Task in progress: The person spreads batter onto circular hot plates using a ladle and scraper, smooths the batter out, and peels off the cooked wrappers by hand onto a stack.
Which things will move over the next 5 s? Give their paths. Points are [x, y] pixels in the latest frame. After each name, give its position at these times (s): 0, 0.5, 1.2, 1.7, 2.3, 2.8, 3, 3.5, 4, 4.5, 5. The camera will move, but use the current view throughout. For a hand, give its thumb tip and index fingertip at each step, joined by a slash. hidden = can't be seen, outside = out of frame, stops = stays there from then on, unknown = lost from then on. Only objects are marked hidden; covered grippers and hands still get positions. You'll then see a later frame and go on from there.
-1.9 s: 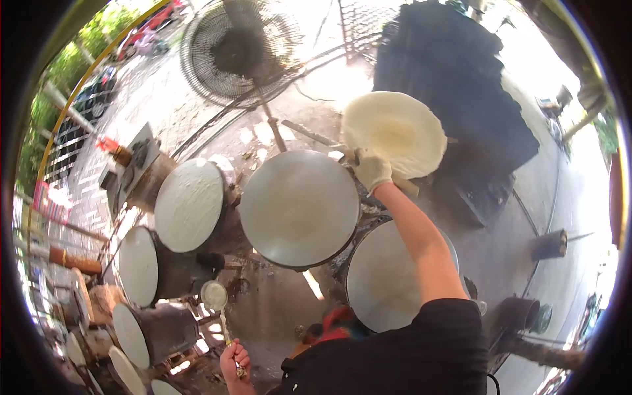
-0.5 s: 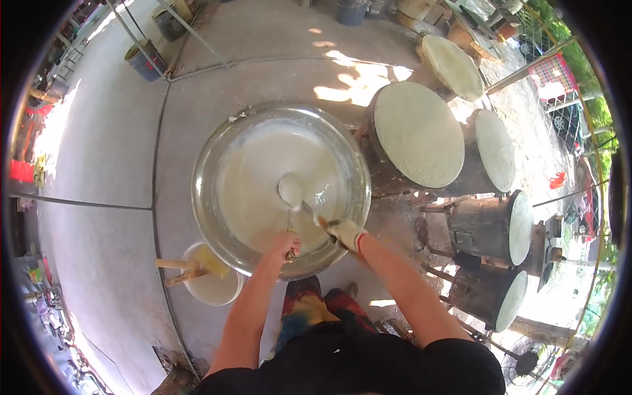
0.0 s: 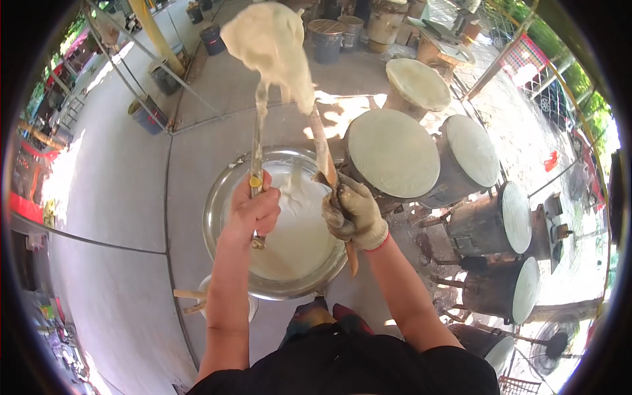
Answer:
long-handled metal ladle: [261, 104] [445, 287] outside outside outside outside outside outside outside outside outside
long flat wooden scraper: [326, 168] [447, 288] outside outside outside outside outside outside outside stops
left hand: [273, 193]/[265, 189] [414, 317]/[411, 318] outside outside outside outside outside outside outside outside outside
right hand: [339, 188]/[319, 180] [445, 305]/[450, 291] outside outside outside outside outside outside outside outside outside

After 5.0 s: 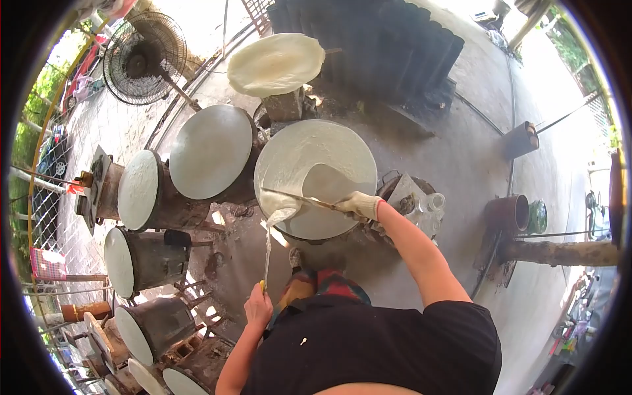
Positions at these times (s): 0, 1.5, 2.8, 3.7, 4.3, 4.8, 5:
long-handled metal ladle: [269, 237] [165, 274] [253, 264] [266, 263] [274, 232] [266, 243] [244, 248]
long flat wooden scraper: [326, 204] [287, 265] [366, 213] [358, 211] [350, 249] [332, 235] [340, 240]
left hand: [266, 294]/[262, 285] [175, 314]/[178, 307] [251, 315]/[255, 306] [263, 305]/[266, 298] [283, 270]/[279, 269] [262, 290]/[267, 288] [239, 282]/[243, 280]
right hand: [338, 208]/[338, 211] [281, 271]/[284, 268] [365, 223]/[364, 220] [360, 223]/[359, 216] [347, 259]/[344, 255] [334, 248]/[333, 240] [335, 244]/[336, 235]

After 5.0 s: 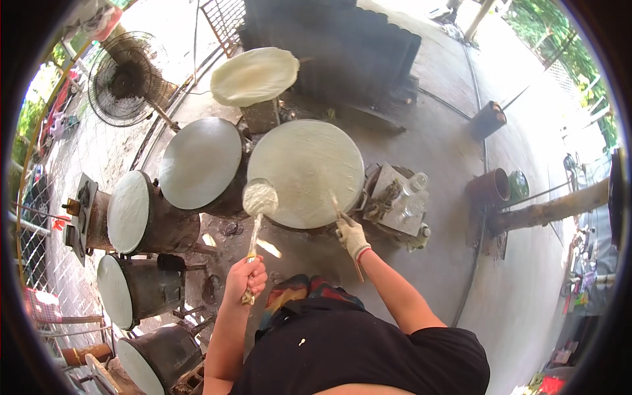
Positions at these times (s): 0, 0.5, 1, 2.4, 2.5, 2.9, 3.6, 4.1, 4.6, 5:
long-handled metal ladle: [257, 223] [185, 135] [177, 131] [131, 175] [128, 171] [124, 180] [163, 212] [161, 217] [109, 222] [106, 257]
long flat wooden scraper: [342, 217] [231, 164] [206, 155] [190, 143] [190, 146] [181, 147] [197, 144] [193, 177] [170, 224] [188, 226]
left hand: [255, 260]/[259, 258] [185, 172]/[186, 169] [164, 165]/[166, 158] [128, 204]/[125, 195] [131, 205]/[127, 198] [135, 206]/[136, 205] [163, 249]/[160, 244] [161, 255]/[157, 248] [121, 263]/[122, 259] [118, 290]/[121, 286]
right hand: [338, 221]/[337, 214] [230, 177]/[234, 171] [203, 160]/[208, 159] [191, 145]/[193, 144] [195, 148]/[195, 147] [184, 146]/[187, 148] [198, 144]/[203, 148] [200, 176]/[203, 179] [168, 230]/[170, 235] [182, 228]/[187, 231]

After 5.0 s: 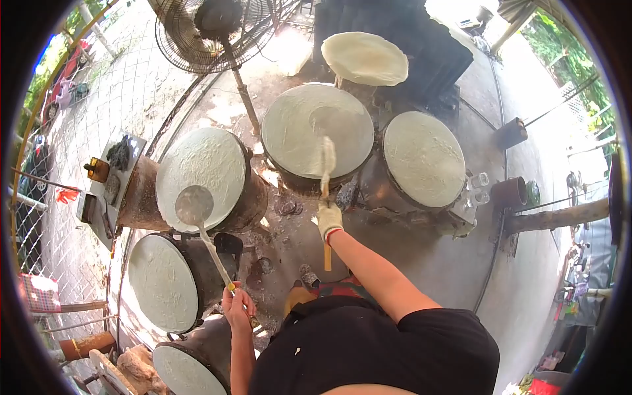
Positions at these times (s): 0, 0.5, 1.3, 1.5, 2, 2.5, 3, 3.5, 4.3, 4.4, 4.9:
long-handled metal ladle: [207, 240] [261, 219] [348, 161] [335, 160] [308, 164] [331, 162] [325, 178] [338, 152] [228, 252] [197, 281] [153, 362]
long flat wooden scraper: [326, 197] [337, 200] [380, 181] [382, 134] [367, 143] [368, 138] [370, 126] [359, 175] [286, 193] [238, 209] [143, 252]
left hand: [237, 290]/[239, 283] [287, 271]/[288, 260] [367, 220]/[365, 206] [350, 221]/[351, 208] [319, 221]/[319, 207] [343, 208]/[343, 201] [337, 213]/[338, 213] [358, 180]/[354, 182] [257, 275]/[258, 273] [225, 297]/[226, 295] [171, 368]/[170, 365]
right hand: [320, 200]/[320, 204] [342, 214]/[340, 207] [393, 196]/[388, 194] [386, 140]/[385, 141] [372, 151]/[370, 149] [372, 145]/[368, 143] [376, 130]/[372, 133] [368, 184]/[363, 183] [293, 211]/[289, 209] [245, 225]/[249, 225] [146, 261]/[152, 255]

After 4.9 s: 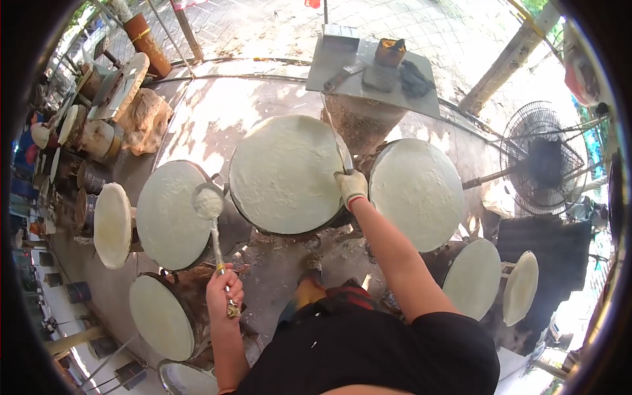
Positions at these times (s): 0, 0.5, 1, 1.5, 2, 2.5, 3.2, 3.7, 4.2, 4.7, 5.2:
long-handled metal ladle: [214, 235] [233, 223] [335, 192] [348, 195] [299, 205] [293, 205] [333, 208] [377, 226] [463, 269] [498, 283] [484, 298]
long flat wooden scraper: [345, 163] [389, 174] [467, 228] [434, 214] [386, 196] [420, 188] hidden hidden [578, 291] [525, 302] [511, 295]
thin round cooked wrapper: [288, 175] [317, 171] [417, 197] [424, 197] [424, 193] [436, 184] [427, 217] [423, 219] [542, 292] [524, 293] [521, 290]
thin round cooked wrapper: [417, 195] [417, 195] hidden hidden hidden [431, 186] [425, 214] [422, 216] [540, 290] [523, 292] [521, 290]
left hand: [228, 272]/[230, 267] [231, 255]/[238, 252] [317, 221]/[326, 221] [334, 223]/[339, 222] [291, 234]/[298, 231] [284, 234]/[291, 232] [314, 234]/[322, 235] [361, 253]/[365, 251] [452, 288]/[454, 287] [488, 303]/[487, 301] [468, 326]/[470, 322]
right hand: [337, 173]/[343, 175] [377, 182]/[375, 186] [462, 226]/[461, 232] [430, 233]/[431, 232] [383, 206]/[398, 189] [431, 200]/[428, 200] [438, 264]/[438, 263] [472, 258]/[469, 255] [571, 301]/[570, 299] [526, 308]/[526, 308] [507, 308]/[511, 296]

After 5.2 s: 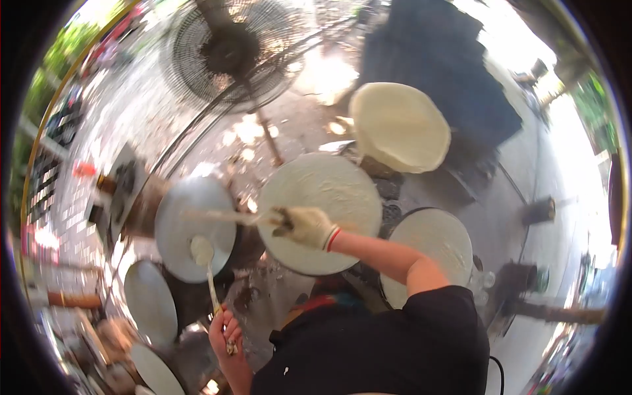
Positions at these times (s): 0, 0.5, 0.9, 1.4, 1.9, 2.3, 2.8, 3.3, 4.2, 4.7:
long-handled metal ladle: [210, 276] [209, 373] [219, 377] [228, 373] [228, 373] [225, 375] outside outside outside outside
long flat wooden scraper: [262, 219] outside [239, 390] [240, 383] [242, 383] [240, 385] outside outside outside outside
left hand: [219, 314]/[225, 305] [228, 388]/[235, 385] [233, 389]/[235, 385] [236, 384]/[239, 379] [237, 385]/[241, 380] [236, 385]/[237, 381] outside outside outside outside
right hand: [278, 233]/[277, 212] [226, 394]/[215, 387] [245, 293]/[249, 294] [240, 268]/[240, 269] [240, 267]/[240, 268] [238, 280]/[240, 281] outside outside outside outside

